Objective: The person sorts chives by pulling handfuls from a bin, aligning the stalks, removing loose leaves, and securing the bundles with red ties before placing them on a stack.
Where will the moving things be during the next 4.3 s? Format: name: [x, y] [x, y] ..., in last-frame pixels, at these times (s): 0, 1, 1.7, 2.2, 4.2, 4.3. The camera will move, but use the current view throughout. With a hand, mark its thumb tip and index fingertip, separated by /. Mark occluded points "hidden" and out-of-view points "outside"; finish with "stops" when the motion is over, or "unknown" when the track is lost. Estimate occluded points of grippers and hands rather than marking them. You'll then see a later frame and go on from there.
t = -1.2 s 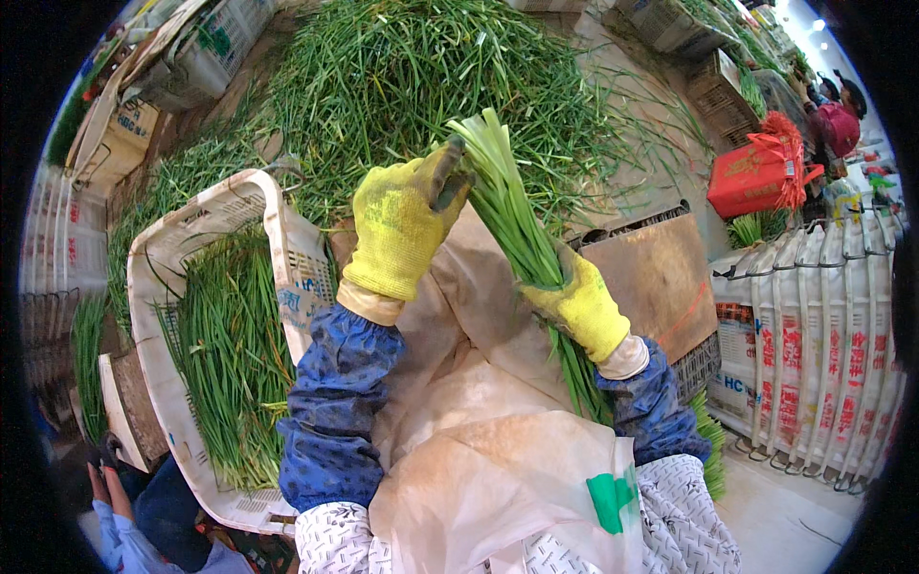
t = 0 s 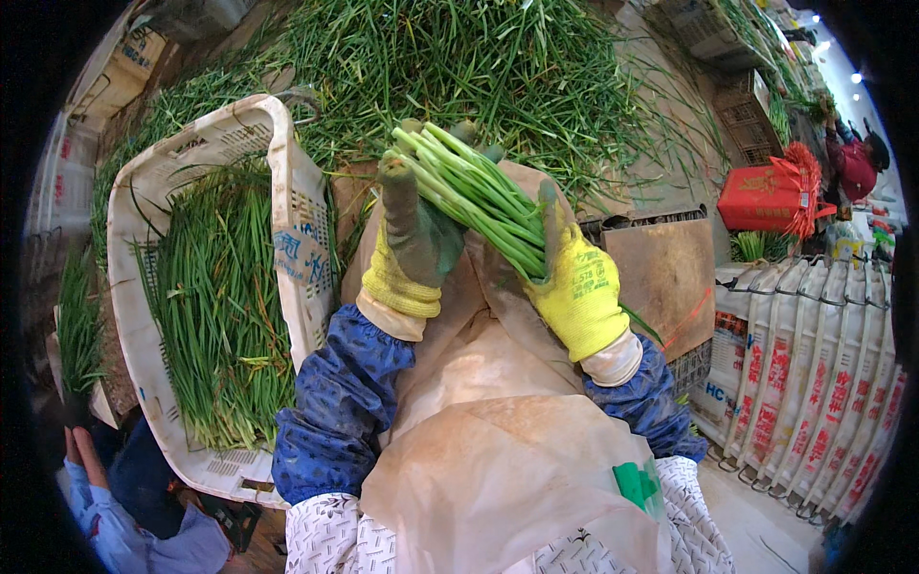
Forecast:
bunch of green chives: [514, 230] [540, 232] [529, 236] [589, 247] [579, 217] [578, 217]
left hand: [383, 166]/[442, 118] [437, 144]/[428, 128] [427, 139]/[436, 121] outside [513, 130]/[504, 97] [526, 139]/[518, 108]
right hand: [524, 269]/[552, 191] [536, 275]/[555, 215] [529, 280]/[542, 223] [574, 287]/[580, 248] [551, 262]/[563, 210] [551, 263]/[563, 209]

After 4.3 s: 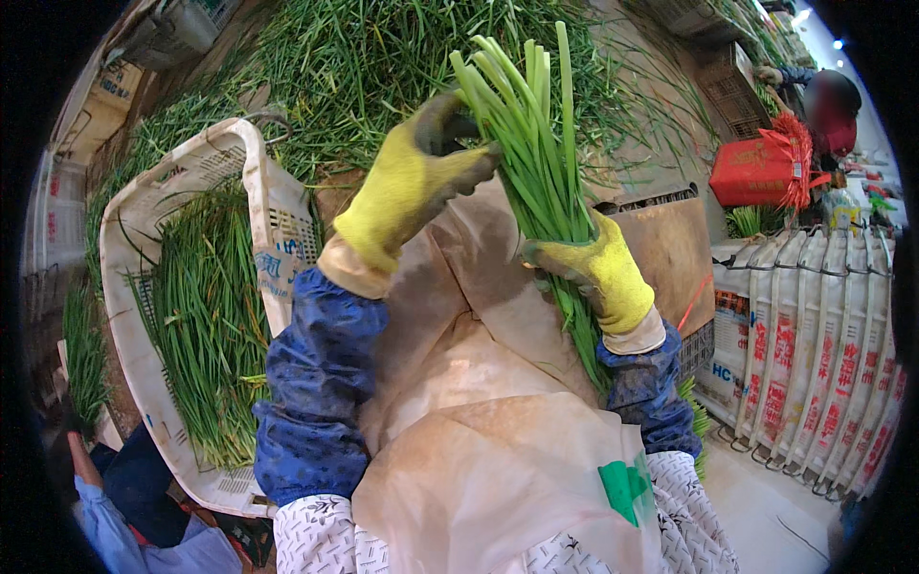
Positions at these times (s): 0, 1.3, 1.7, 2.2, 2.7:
bunch of green chives: [553, 208] [445, 221] [450, 232] [443, 223] [427, 234]
left hand: [486, 135]/[479, 103] [370, 139]/[404, 115] [387, 157]/[409, 100] [371, 151]/[383, 95] [364, 179]/[380, 100]
right hand: [529, 259]/[537, 202] [461, 283]/[484, 174] [495, 168]/[495, 69] [428, 186]/[413, 118] [443, 184]/[445, 151]

